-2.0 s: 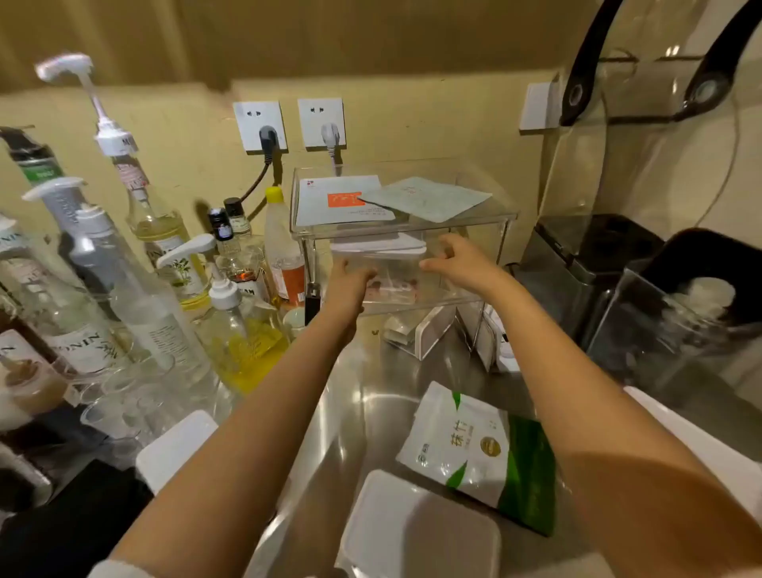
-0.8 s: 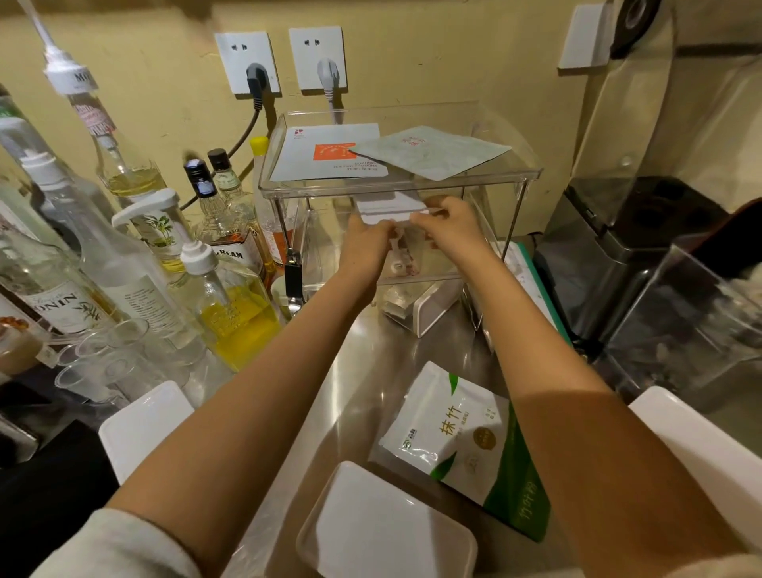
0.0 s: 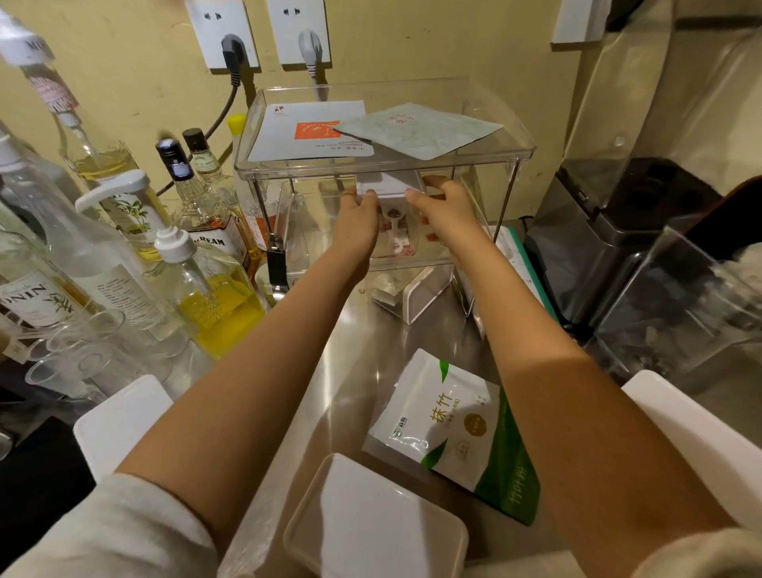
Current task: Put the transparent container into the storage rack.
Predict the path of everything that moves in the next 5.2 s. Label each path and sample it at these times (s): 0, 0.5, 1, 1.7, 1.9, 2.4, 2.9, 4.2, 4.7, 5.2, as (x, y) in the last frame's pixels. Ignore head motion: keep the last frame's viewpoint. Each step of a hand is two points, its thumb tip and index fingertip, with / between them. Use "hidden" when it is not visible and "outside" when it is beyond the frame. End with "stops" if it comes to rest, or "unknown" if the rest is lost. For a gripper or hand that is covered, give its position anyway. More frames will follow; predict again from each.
clear white-lidded container of purple petals: (375, 524) (375, 524) (375, 524) (375, 524) (375, 524) (375, 524) (382, 524) (374, 449) (463, 328) (496, 253)
left hand: (370, 192)/(372, 189) (369, 192)/(369, 186) (366, 200)/(362, 201) (311, 282)/(314, 277) (296, 322)/(303, 311) (250, 431)/(266, 406) (286, 543)/(293, 508) (348, 523)/(317, 418) (470, 366)/(425, 281) (512, 260)/(473, 207)
right hand: (407, 188)/(424, 177) (408, 188)/(423, 188) (423, 195)/(433, 189) (406, 257)/(391, 259) (395, 291)/(380, 286) (363, 447)/(351, 418) outside/(418, 478) (350, 514)/(440, 435) (451, 364)/(525, 312) (495, 273)/(543, 233)

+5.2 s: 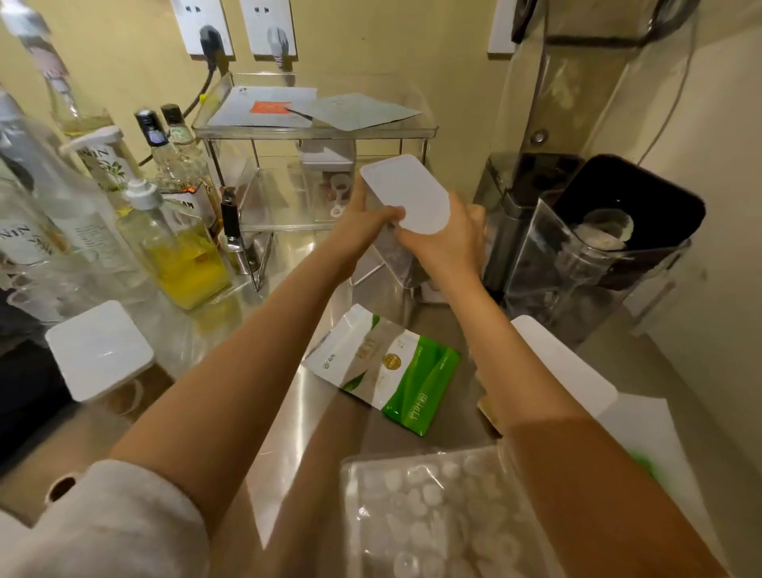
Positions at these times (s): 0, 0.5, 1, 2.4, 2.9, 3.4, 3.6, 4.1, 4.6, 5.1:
clear white-lidded container of purple petals: (406, 212) (395, 204) (392, 198) (386, 182) stops
left hand: (405, 210)/(382, 170) (394, 196)/(375, 162) (387, 190)/(383, 172) (345, 193)/(317, 149) (338, 192)/(321, 155) (343, 189)/(330, 154) (343, 188)/(329, 152) (335, 186)/(325, 146) (311, 218)/(313, 190) (200, 302)/(211, 289)
right hand: (392, 220)/(437, 194) (379, 211)/(429, 176) (373, 219)/(413, 171) (389, 187)/(404, 194) (406, 188)/(413, 184) (371, 177)/(368, 153) (381, 172)/(370, 152) (379, 182)/(371, 154) (348, 207)/(336, 197) (235, 279)/(227, 267)

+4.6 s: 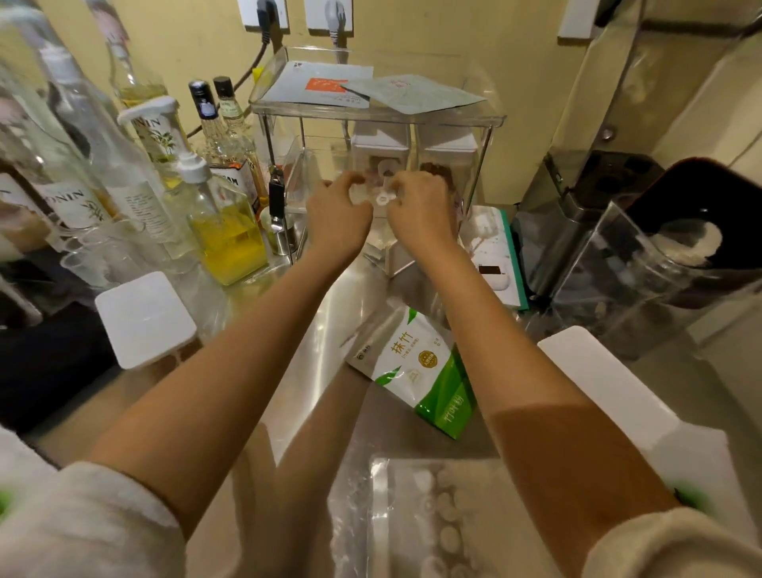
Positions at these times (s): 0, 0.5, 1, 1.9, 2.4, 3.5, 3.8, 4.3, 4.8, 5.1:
clear white-lidded container of yellow-brown flowers: (149, 329) (149, 329) (152, 329) (161, 311) (220, 275) (309, 187) (308, 172) (313, 168) (319, 163) (316, 163)
left hand: (362, 205)/(365, 176) (246, 283)/(256, 270) (114, 327)/(114, 304) (122, 315)/(141, 301) (185, 287)/(205, 236) (296, 190)/(295, 159) (288, 170)/(291, 162) (301, 171)/(288, 160) (310, 164)/(298, 156) (306, 162)/(299, 158)
right hand: (402, 197)/(388, 185) (283, 264)/(275, 250) (123, 333)/(164, 304) (112, 336)/(186, 309) (177, 309)/(217, 276) (286, 226)/(338, 180) (292, 197)/(337, 160) (310, 180)/(338, 164) (318, 168)/(344, 167) (322, 170)/(334, 177)

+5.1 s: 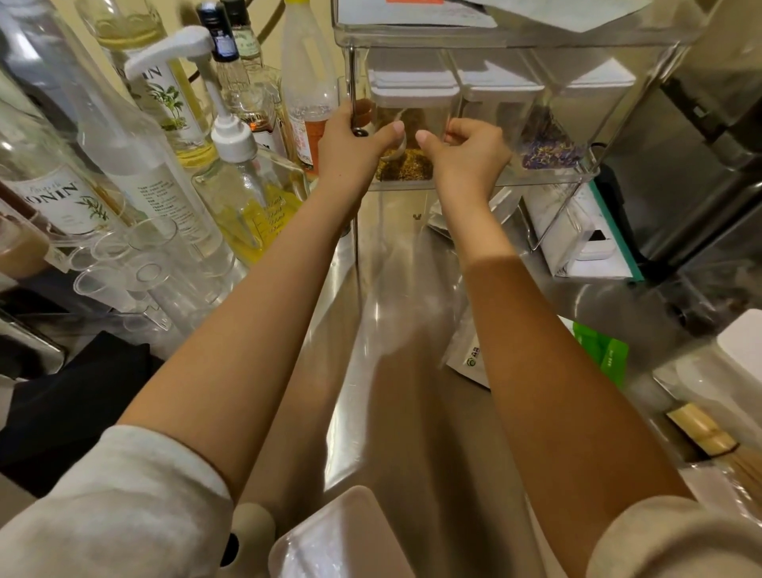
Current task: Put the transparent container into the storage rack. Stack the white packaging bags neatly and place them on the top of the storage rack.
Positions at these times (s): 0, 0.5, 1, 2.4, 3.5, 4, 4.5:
greenish-white pouch with red characters: (560, 11) (560, 11) (560, 11) (560, 11) outside outside outside
left hand: (405, 118)/(378, 112) (397, 124)/(379, 114) (403, 148)/(365, 136) outside outside outside outside
right hand: (416, 128)/(429, 135) (420, 129)/(429, 149) (435, 155)/(429, 155) outside outside outside outside

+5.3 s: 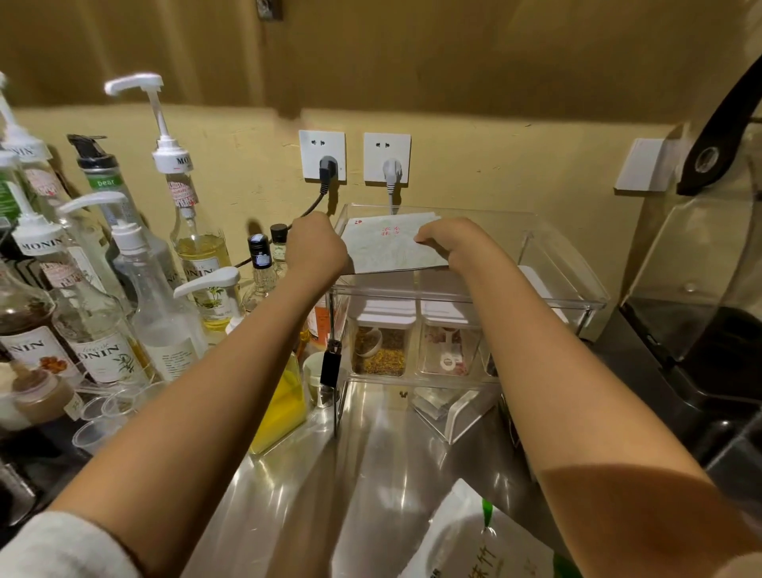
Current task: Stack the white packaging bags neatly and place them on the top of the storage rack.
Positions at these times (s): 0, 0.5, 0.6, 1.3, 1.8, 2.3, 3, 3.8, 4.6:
greenish-white pouch with red characters: (391, 243) (396, 223) (397, 217) (403, 196) (408, 203) (402, 248) (384, 256) (376, 267) (376, 267)
white pouch with orange label: (383, 234) (394, 206) (400, 192) (411, 162) (413, 177) (402, 240) (384, 250) (376, 262) (376, 262)
left hand: (323, 240)/(320, 242) (328, 213)/(324, 223) (330, 206)/(329, 224) (344, 196)/(343, 194) (351, 202)/(352, 215) (350, 236)/(344, 249) (338, 245)/(355, 241) (323, 255)/(329, 258) (350, 459)/(356, 461)
right hand: (417, 243)/(422, 239) (416, 230)/(437, 205) (419, 227)/(437, 201) (420, 198)/(433, 173) (420, 196)/(440, 184) (420, 242)/(441, 238) (421, 252)/(415, 253) (395, 252)/(383, 255) (397, 463)/(390, 451)

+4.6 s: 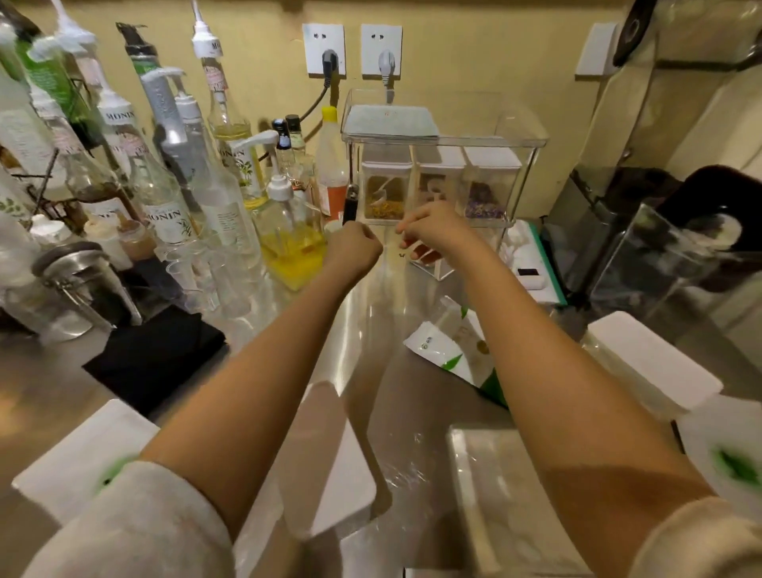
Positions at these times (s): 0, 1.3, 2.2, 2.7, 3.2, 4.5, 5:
white pouch with green spot and black calligraphy: hidden outside outside outside outside (474, 346) (462, 346)
green and white pouch with gold emblem: (458, 349) (458, 349) (458, 349) (458, 349) (458, 349) (445, 351) (439, 347)
left hand: (373, 245)/(376, 250) (580, 435)/(584, 443) (711, 462)/(686, 457) (744, 483)/(737, 476) outside (460, 377)/(453, 373) (439, 367)/(438, 344)
right hand: (404, 231)/(398, 233) (603, 435)/(591, 431) outside outside outside (488, 336)/(497, 327) (476, 342)/(491, 340)

